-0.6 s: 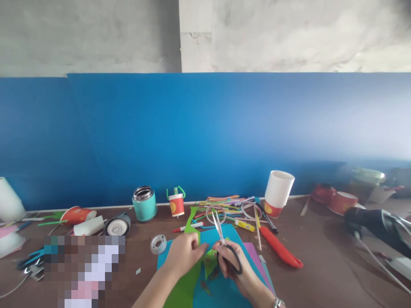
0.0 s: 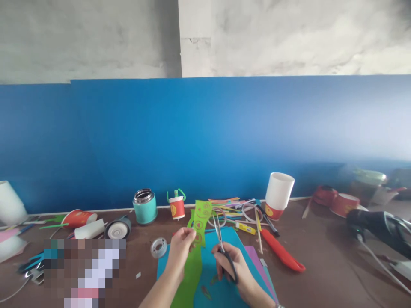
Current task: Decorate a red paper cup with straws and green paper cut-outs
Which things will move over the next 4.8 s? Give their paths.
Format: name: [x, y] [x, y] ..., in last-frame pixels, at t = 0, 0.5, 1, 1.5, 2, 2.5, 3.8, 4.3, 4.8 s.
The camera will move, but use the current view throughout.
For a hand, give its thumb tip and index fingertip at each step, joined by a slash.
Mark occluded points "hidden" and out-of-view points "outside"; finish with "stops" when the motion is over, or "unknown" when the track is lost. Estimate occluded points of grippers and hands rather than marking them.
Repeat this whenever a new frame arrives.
black-handled scissors: [222, 250] [213, 261] [217, 255] stops
green paper strip with drawn faces: [200, 222] [183, 224] [188, 237] [192, 244] [192, 245] [192, 244] [189, 244] [189, 239] [189, 236]
left hand: [196, 231]/[196, 237] [198, 231]/[196, 234] [206, 240]/[206, 245] [209, 242]/[211, 245] [210, 242]/[212, 247] [209, 242]/[210, 245] stops
right hand: [213, 252]/[214, 256] [204, 267]/[206, 269] [208, 257]/[207, 262] [206, 255]/[208, 264] [206, 254]/[210, 266] [208, 253]/[211, 265] [206, 255]/[209, 266] stops

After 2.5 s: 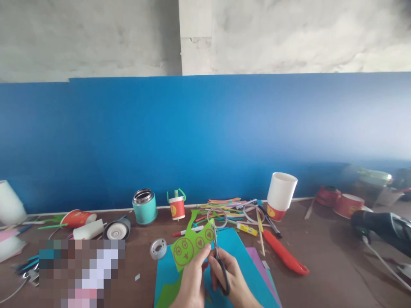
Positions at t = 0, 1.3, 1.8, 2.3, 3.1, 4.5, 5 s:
green paper strip with drawn faces: [191, 246] [189, 246] [189, 240] [188, 237] [188, 232] [193, 224] [195, 223]
right hand: [208, 255]/[211, 267] [206, 257]/[210, 268] [205, 258]/[210, 267] stops

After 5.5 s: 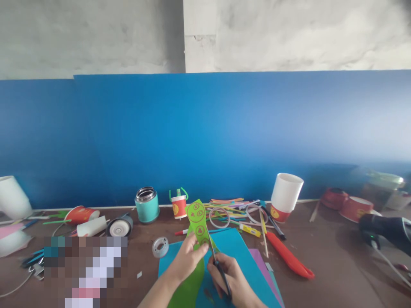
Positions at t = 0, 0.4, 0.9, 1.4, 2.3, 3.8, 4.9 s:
green paper strip with drawn faces: [199, 222] [204, 218] [209, 217] [210, 217] [214, 219] [223, 232] [228, 243]
left hand: [209, 243]/[212, 233] [212, 241]/[217, 239] [210, 241]/[214, 238] [209, 241]/[215, 240] [205, 241]/[206, 244] [207, 246]/[208, 246] [208, 242]/[206, 251]
right hand: [203, 263]/[209, 273] [207, 259]/[212, 268] [208, 258]/[209, 264] [206, 258]/[209, 267] [204, 261]/[208, 271] [205, 263]/[208, 251] [206, 264]/[205, 251]

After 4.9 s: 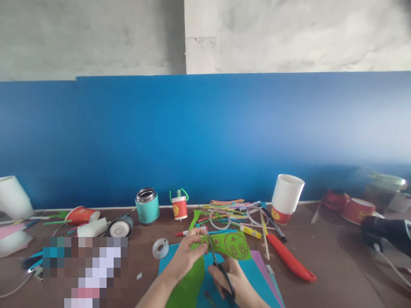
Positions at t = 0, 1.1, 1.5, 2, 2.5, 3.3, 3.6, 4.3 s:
green paper strip with drawn faces: [229, 245] [228, 255] stops
left hand: [208, 244]/[207, 253] [204, 239]/[205, 245] [209, 241]/[209, 251] stops
right hand: [207, 265]/[205, 252] [205, 263]/[205, 268] [206, 262]/[207, 269] [207, 261]/[210, 273] stops

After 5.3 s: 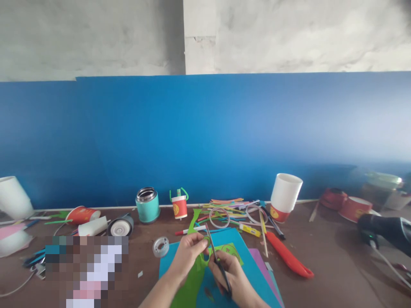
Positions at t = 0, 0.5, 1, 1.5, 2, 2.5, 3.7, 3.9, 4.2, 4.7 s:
black-handled scissors: [216, 258] [216, 259] [216, 260] [215, 259] [216, 260] [216, 261] [235, 247] [234, 247] [234, 247] [217, 259]
green paper strip with drawn faces: [227, 253] [227, 253] [227, 253] [227, 253] [227, 253] [227, 253] [218, 250] [219, 251] [207, 223] [199, 218]
left hand: [209, 240]/[209, 248] [209, 242]/[208, 249] [208, 244]/[207, 250] [207, 243]/[207, 249] [207, 243]/[206, 248] [206, 244]/[204, 249] [209, 244]/[211, 240] [213, 250]/[218, 237] [199, 228]/[202, 224] [201, 223]/[199, 227]
right hand: [205, 261]/[210, 269] [204, 262]/[210, 271] [205, 263]/[209, 270] [205, 262]/[210, 270] [204, 264]/[210, 271] [205, 265]/[210, 272] [225, 242]/[225, 249] [225, 242]/[225, 248] [224, 243]/[224, 249] [207, 262]/[209, 265]

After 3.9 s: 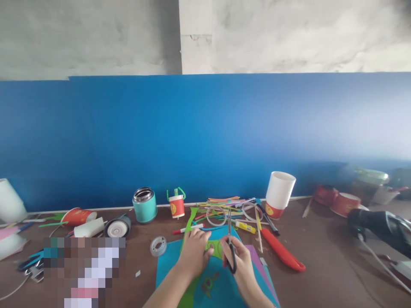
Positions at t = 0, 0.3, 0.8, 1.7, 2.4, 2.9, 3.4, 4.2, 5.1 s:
black-handled scissors: [230, 244] [230, 244] [214, 256] [218, 250] [218, 250] [213, 257] [213, 258] [216, 254] [216, 253]
green paper strip with drawn faces: [216, 248] [204, 221] [196, 217] [200, 226] [191, 222] [201, 224] [211, 226] [223, 239] [223, 239]
small green paper cut-out with a drawn circle: hidden hidden hidden hidden hidden hidden hidden [201, 224] [207, 234]
left hand: [210, 248]/[215, 234] [196, 226]/[199, 223] [198, 221]/[196, 225] [207, 230]/[209, 233] [201, 227]/[200, 227] unknown
right hand: [221, 239]/[221, 245] [220, 240]/[220, 247] [203, 259]/[206, 262] [208, 250]/[212, 259] [206, 250]/[211, 258] [201, 261]/[206, 266] [202, 260]/[207, 268] [204, 253]/[206, 261] [205, 257]/[210, 263]

